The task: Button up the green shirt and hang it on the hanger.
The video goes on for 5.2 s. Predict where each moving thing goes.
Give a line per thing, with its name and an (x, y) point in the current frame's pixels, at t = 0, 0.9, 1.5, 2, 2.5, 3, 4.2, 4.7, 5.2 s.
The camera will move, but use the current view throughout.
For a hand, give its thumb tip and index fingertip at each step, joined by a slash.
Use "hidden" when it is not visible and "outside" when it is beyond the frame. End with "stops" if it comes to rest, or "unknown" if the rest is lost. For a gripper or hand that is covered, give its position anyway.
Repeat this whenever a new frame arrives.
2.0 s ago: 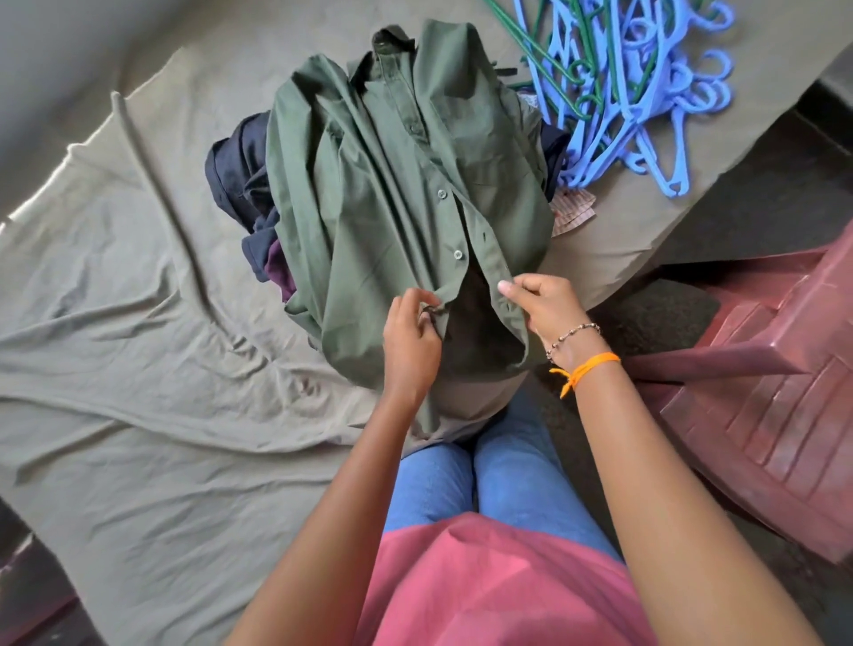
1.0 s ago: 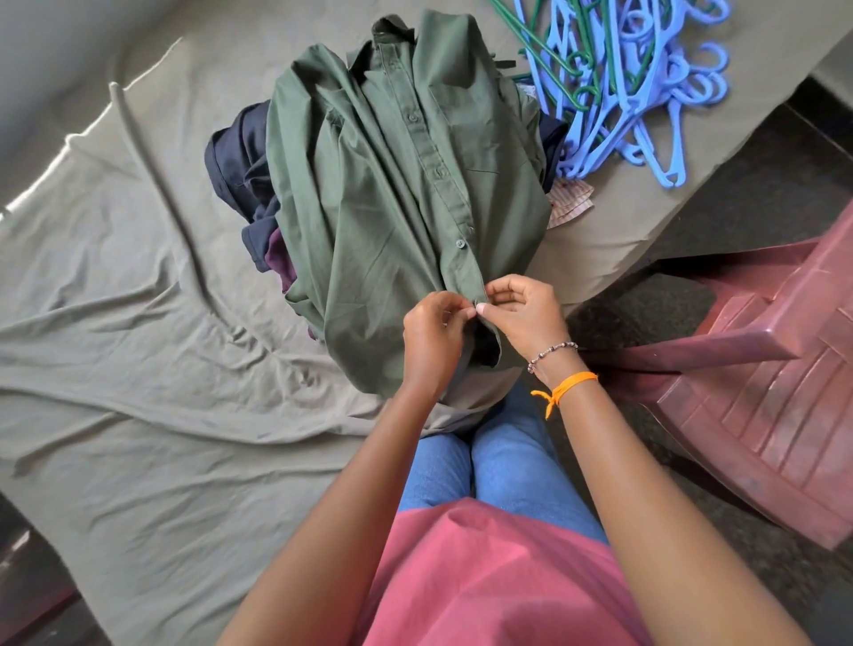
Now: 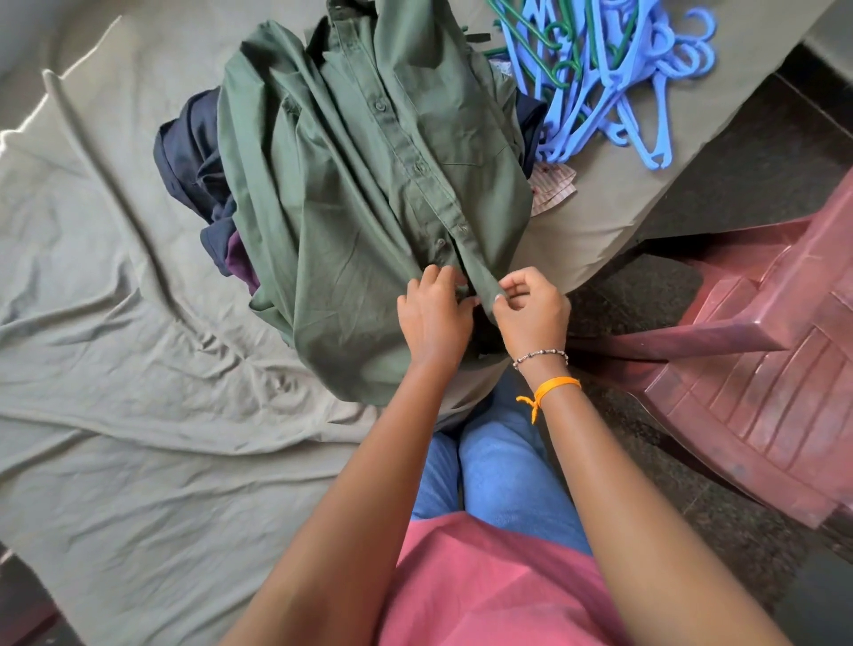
left hand: (469, 297)/(460, 284) (456, 302)/(459, 299) (459, 308)/(456, 305) (453, 309)/(457, 315) (444, 311)/(456, 312) (414, 253)/(425, 242) (441, 246)/(447, 251) (443, 240)/(448, 255) (468, 342)/(439, 333)
right hand: (500, 298)/(499, 289) (470, 308)/(471, 300) (471, 307)/(465, 301) (468, 310)/(464, 304) (450, 243)/(449, 217) (458, 241)/(451, 230) (448, 247)/(448, 246) (441, 244)/(450, 245) (470, 335)/(481, 296)

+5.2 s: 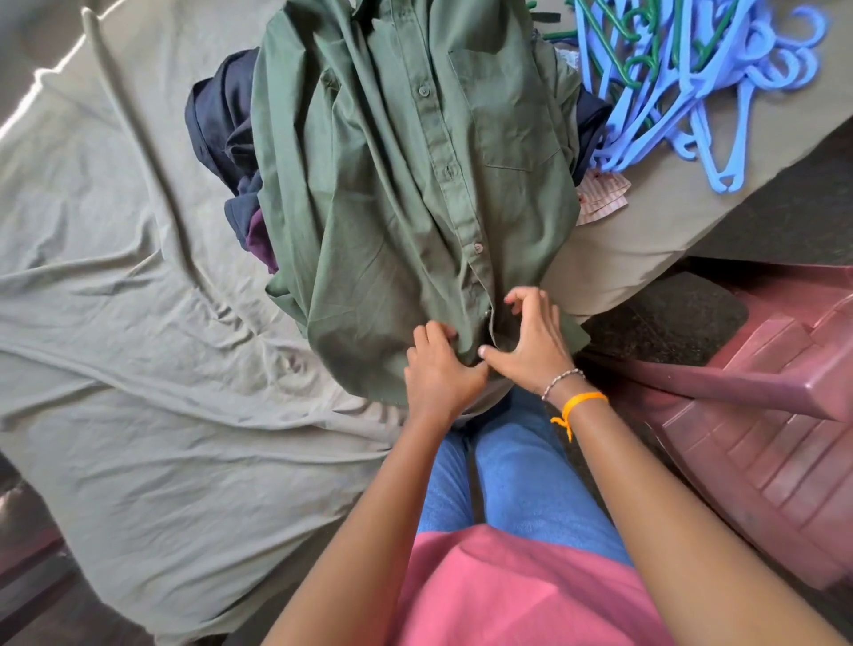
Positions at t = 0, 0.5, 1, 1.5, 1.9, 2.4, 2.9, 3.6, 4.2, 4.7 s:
olive green button-up shirt: (416, 187) (418, 201) (416, 204) (420, 201) (415, 199) stops
left hand: (485, 358)/(456, 343) (437, 372)/(433, 327) (465, 355)/(478, 319) (481, 315)/(481, 318) (484, 315)/(482, 318) (474, 320)/(474, 320) (475, 323)/(475, 321) (479, 317)/(477, 327) (475, 321)/(475, 326) (472, 325)/(472, 328)
right hand: (489, 351)/(506, 311) (533, 320)/(525, 311) (482, 313)/(480, 305) (488, 314)/(497, 322) (486, 317)/(497, 318) (490, 321)/(497, 328) (489, 328)/(487, 326) (485, 326)/(490, 327) (494, 325)/(492, 321) (490, 325)/(485, 320)

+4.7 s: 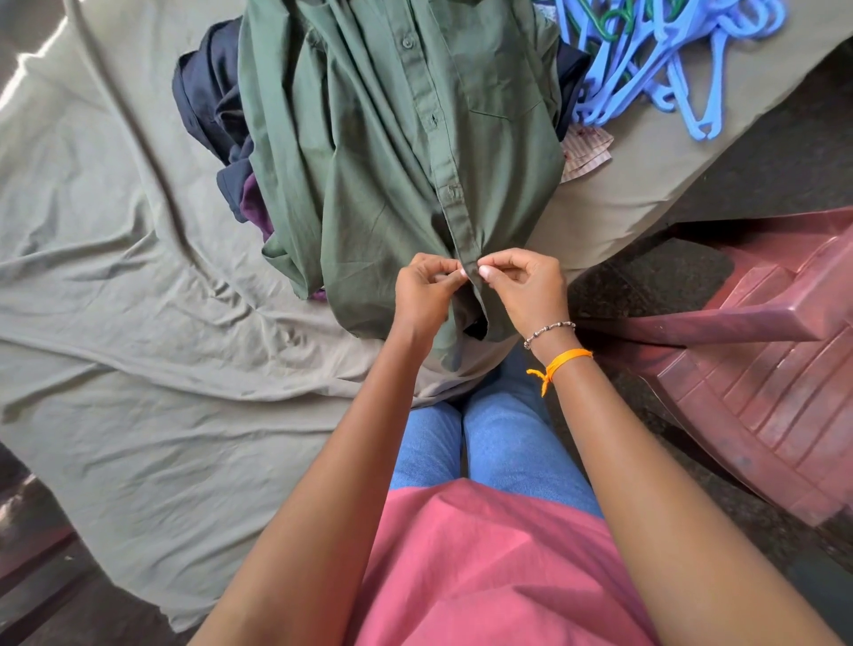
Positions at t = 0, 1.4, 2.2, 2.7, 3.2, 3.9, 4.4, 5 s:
left hand: (467, 272)/(467, 272) (498, 332)/(484, 325) (473, 334)/(475, 338) (465, 344)/(466, 333) (479, 346)/(479, 343) (484, 343)/(477, 346) (489, 344)/(482, 354) (447, 216)/(465, 207)
right hand: (484, 270)/(479, 265) (484, 317)/(496, 318) (491, 339)/(491, 329) (482, 341)/(491, 335) (497, 349)/(501, 338) (504, 355)/(499, 342) (490, 353)/(496, 348) (496, 219)/(480, 217)

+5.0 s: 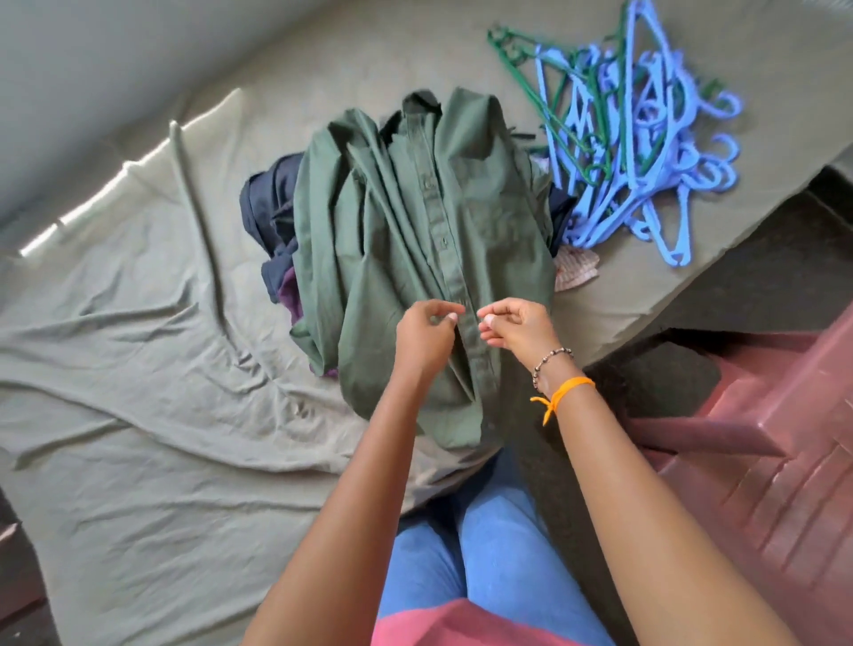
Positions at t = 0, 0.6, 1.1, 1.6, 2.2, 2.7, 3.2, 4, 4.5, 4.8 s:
olive green button-up shirt: (426, 260) (404, 281) (404, 281) (423, 274) (426, 270) (428, 234) (427, 236) (426, 237) (428, 243) (428, 254)
green plastic hanger: (560, 104) (564, 51) (540, 45) outside outside outside outside outside (439, 2) (446, 29)
left hand: (450, 315)/(465, 309) (482, 164)/(492, 164) (480, 149)/(486, 151) (426, 64)/(434, 62) (374, 84)/(377, 92) (308, 7)/outside outside outside outside/(302, 8) (315, 53)/(319, 36)
right hand: (492, 320)/(479, 317) (582, 126)/(585, 105) (567, 104)/(566, 104) outside outside outside outside outside (491, 2)/(497, 7) (492, 20)/(484, 23)

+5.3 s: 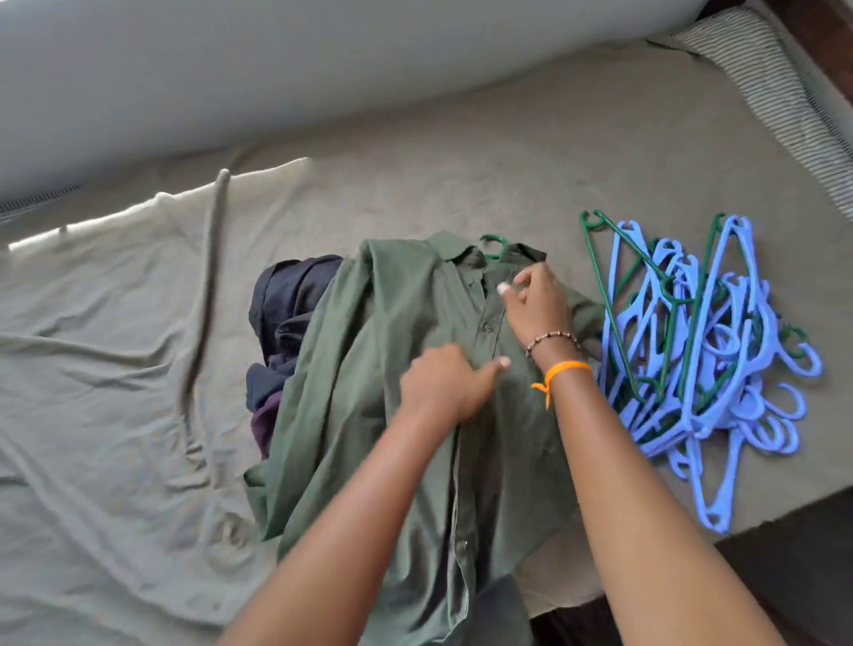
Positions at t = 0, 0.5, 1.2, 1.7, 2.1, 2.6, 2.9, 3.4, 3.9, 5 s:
olive green button-up shirt: (420, 420) (424, 438) (422, 432) (428, 430) (428, 432) (428, 429) (426, 427) (426, 426) (428, 428) (430, 420)
green plastic hanger: (480, 277) (491, 310) (492, 307) (494, 310) (494, 310) (493, 310) (494, 309) (493, 307) (494, 308) (498, 299)
left hand: (501, 359)/(456, 371) (440, 515)/(436, 499) (451, 374)/(460, 371) (471, 353)/(472, 360) (468, 355)/(468, 356) (470, 369)/(471, 373) (473, 363)/(473, 372) (467, 372)/(473, 379) (466, 365)/(469, 370) (491, 324)/(500, 327)
right hand: (500, 288)/(515, 283) (476, 382)/(481, 390) (465, 374)/(481, 379) (484, 371)/(488, 365) (481, 375)/(483, 372) (486, 376)/(481, 372) (469, 375)/(476, 377) (472, 380)/(479, 379) (484, 379)/(482, 383) (511, 333)/(514, 332)

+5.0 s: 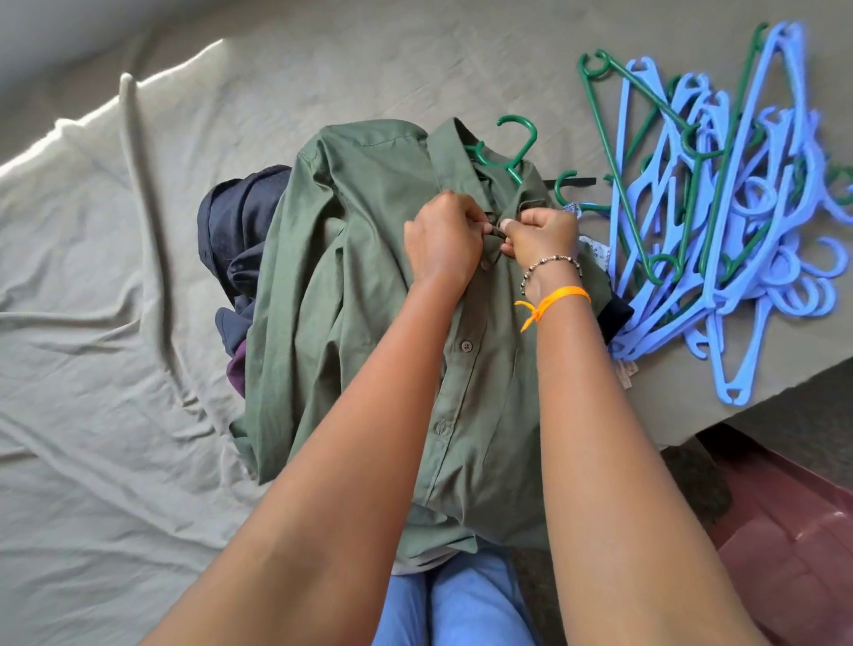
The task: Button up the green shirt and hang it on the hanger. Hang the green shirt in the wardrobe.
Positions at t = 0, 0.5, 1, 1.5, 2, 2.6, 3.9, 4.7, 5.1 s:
olive green button-up shirt: (420, 340) (417, 340) (416, 342) (417, 342) (417, 343) (510, 570) hidden hidden hidden
green plastic hanger: (480, 187) (479, 180) (475, 185) (476, 187) (482, 187) outside hidden hidden hidden
left hand: (475, 219)/(486, 222) (481, 214)/(482, 214) (476, 221)/(476, 220) (478, 219)/(469, 226) (470, 268)/(480, 279) (507, 247)/outside unknown
right hand: (500, 227)/(504, 225) (489, 222)/(498, 216) (492, 221)/(492, 217) (479, 232)/(489, 223) (524, 123)/(548, 126) unknown

